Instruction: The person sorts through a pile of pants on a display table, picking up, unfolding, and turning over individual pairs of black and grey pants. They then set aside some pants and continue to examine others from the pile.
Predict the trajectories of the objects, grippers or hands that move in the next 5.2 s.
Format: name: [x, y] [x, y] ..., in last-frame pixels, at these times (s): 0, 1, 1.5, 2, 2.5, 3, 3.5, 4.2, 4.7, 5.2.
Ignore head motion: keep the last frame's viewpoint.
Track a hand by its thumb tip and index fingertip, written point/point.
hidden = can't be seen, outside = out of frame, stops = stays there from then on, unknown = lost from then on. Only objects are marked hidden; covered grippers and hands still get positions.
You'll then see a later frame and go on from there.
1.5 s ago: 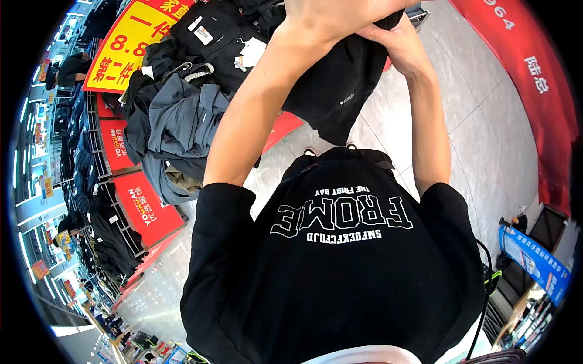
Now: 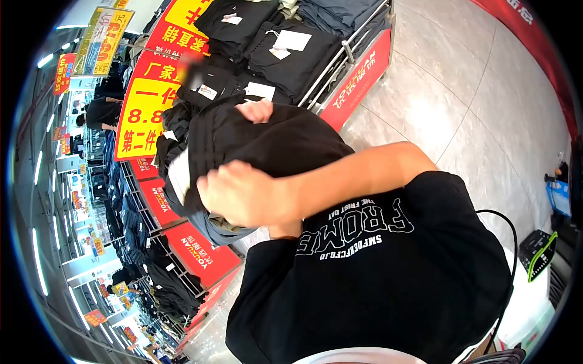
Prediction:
black pants with light waistband lining: [273, 141] [219, 166] [236, 151] [257, 129] [224, 111] [212, 105] [209, 145] [270, 127] [307, 137] [255, 158]
left hand: [237, 113]/[249, 114] [126, 186]/[124, 187] [155, 184]/[154, 182] [189, 145]/[191, 139] [213, 108]/[218, 94] [198, 156]/[211, 136] [194, 151]/[191, 134] [253, 197]/[256, 169] [292, 172]/[286, 164] [227, 187]/[215, 177]
right hand: [215, 206]/[206, 190] [302, 126]/[296, 117] [409, 50]/[394, 40] [356, 1]/outside [216, 93]/[214, 84] [201, 45]/[199, 51] [290, 49]/[288, 42] [379, 102]/[382, 89] [339, 98]/[331, 102] [287, 129]/[283, 131]

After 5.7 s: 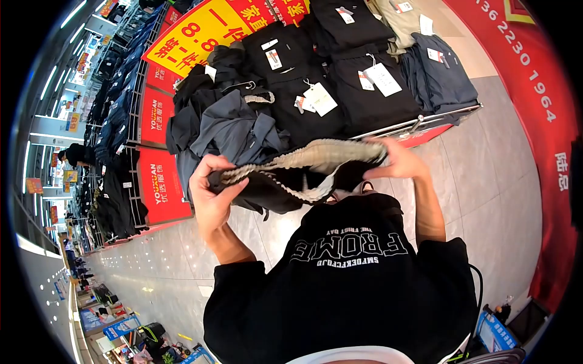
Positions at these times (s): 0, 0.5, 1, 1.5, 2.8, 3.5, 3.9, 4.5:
black pants with light waistband lining: [291, 187] [303, 165] [342, 136] [364, 125] [363, 67] [374, 95] [397, 99] [421, 94]
left hand: [245, 182]/[230, 170] [222, 171]/[211, 152] [316, 37]/[302, 32] [343, 32]/[323, 39] [183, 68]/[201, 66] [260, 117]/[245, 131] [377, 61]/[372, 59] [438, 97]/[437, 92]
right hand: [368, 176]/[361, 148] [390, 89]/[385, 81] [335, 51]/[329, 36] [339, 43]/[329, 23] [434, 60]/[439, 60] [459, 117]/[462, 128] [471, 111]/[469, 111] [469, 120]/[458, 132]

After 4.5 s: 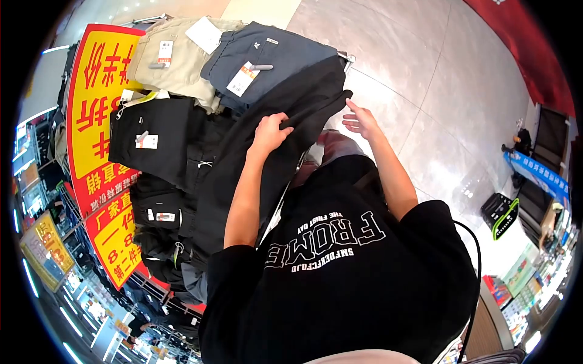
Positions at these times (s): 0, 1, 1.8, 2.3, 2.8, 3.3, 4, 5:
black pants with light waistband lining: [273, 141] [272, 143] [249, 163] [252, 162] [244, 196] [222, 219] [223, 218] [236, 190]
left hand: [290, 128]/[284, 120] [262, 119]/[251, 109] [233, 219]/[232, 223] [241, 224]/[243, 229] [223, 216]/[216, 225] [226, 201]/[234, 186] [241, 196]/[250, 185] [229, 205]/[234, 196]
right hand: [348, 99]/[348, 110] [347, 99]/[343, 100] [343, 82]/[337, 82] [341, 88]/[332, 86] [245, 145]/[250, 126] [247, 215]/[233, 202] [236, 162]/[234, 157] [285, 94]/[293, 74]

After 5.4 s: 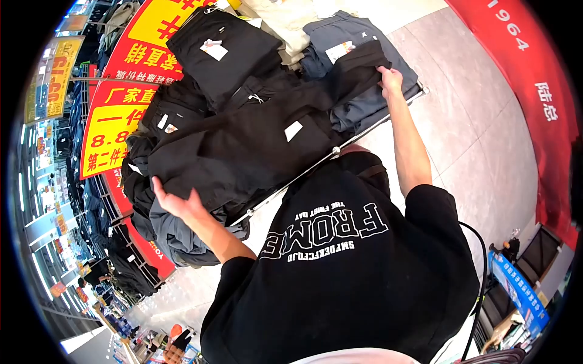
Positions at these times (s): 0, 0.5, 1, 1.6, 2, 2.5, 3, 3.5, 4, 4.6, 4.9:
black pants with light waistband lining: [260, 141] [265, 138] [281, 123] [231, 165] [256, 153] [275, 141] [263, 142] [290, 130] [295, 130] [296, 129] [289, 132]
left hand: [154, 178]/[159, 165] [128, 209]/[127, 194] [318, 72]/[325, 73] [275, 115]/[293, 107] [200, 209]/[202, 222] [200, 199]/[199, 207] [169, 210]/[169, 214] [187, 209]/[194, 211] [203, 203]/[191, 209] [205, 203]/[197, 213] [203, 203]/[206, 206]
right hand: [375, 65]/[378, 68] [422, 62]/[430, 65] [405, 76]/[403, 63] [364, 68]/[363, 56] [431, 65]/[424, 69] [345, 94]/[362, 91] [401, 60]/[401, 64] [379, 72]/[417, 77] [394, 78]/[397, 80] [421, 89]/[427, 98] [420, 81]/[422, 89]

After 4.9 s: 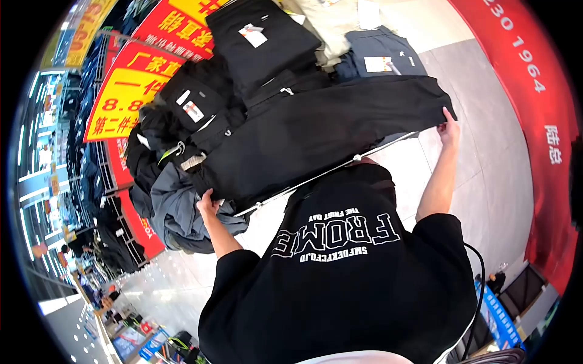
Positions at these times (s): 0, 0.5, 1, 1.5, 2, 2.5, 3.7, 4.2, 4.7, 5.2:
black pants with light waistband lining: [314, 132] [289, 136] [281, 95] [329, 123] [347, 114] [366, 111] [286, 137] [286, 143] [282, 143] [277, 150]
left hand: [210, 188]/[211, 192] [152, 205]/[153, 205] [136, 202]/[137, 203] [244, 148]/[240, 149] [324, 101]/[318, 83] [334, 85]/[330, 84] [237, 185]/[245, 190] [237, 178]/[242, 176] [229, 179]/[237, 173] [213, 184]/[219, 190]
right hand: [443, 107]/[444, 115] [487, 73]/[488, 83] [488, 45]/[488, 52] [453, 102]/[450, 104] [485, 89]/[480, 84] [490, 119]/[487, 114] [294, 179]/[294, 159] [339, 157]/[342, 138] [294, 172]/[293, 158] [349, 80]/[355, 71]

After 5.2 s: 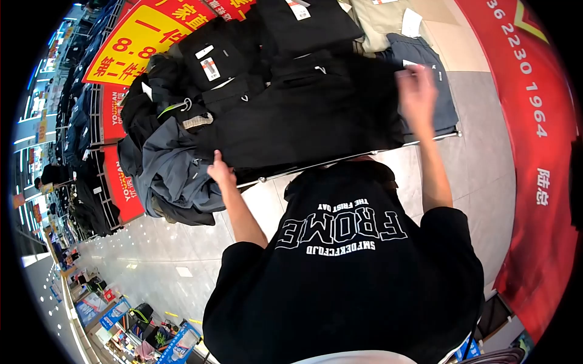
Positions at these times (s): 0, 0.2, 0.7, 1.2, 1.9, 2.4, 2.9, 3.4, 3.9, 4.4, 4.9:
black pants with light waistband lining: [305, 123] [339, 117] [349, 119] [333, 109] [333, 120] [391, 109] [369, 121] [313, 120] [299, 124] [302, 125] [349, 93]
left hand: [216, 149]/[221, 157] [219, 151]/[222, 157] [224, 151]/[226, 155] [269, 122]/[277, 121] [337, 92]/[337, 83] [480, 36]/[479, 30] [434, 63]/[433, 60] [253, 159]/[249, 169] [247, 152]/[248, 166] [235, 154]/[234, 155] [380, 124]/[371, 117]
right hand: [402, 74]/[408, 67] [499, 110]/[497, 107] [479, 128]/[477, 128] [340, 124]/[347, 112] [367, 148]/[373, 127] [423, 115]/[427, 109] [412, 119]/[417, 88] [346, 114]/[353, 90] [326, 116]/[330, 92] [327, 115]/[331, 93] [361, 104]/[355, 93]

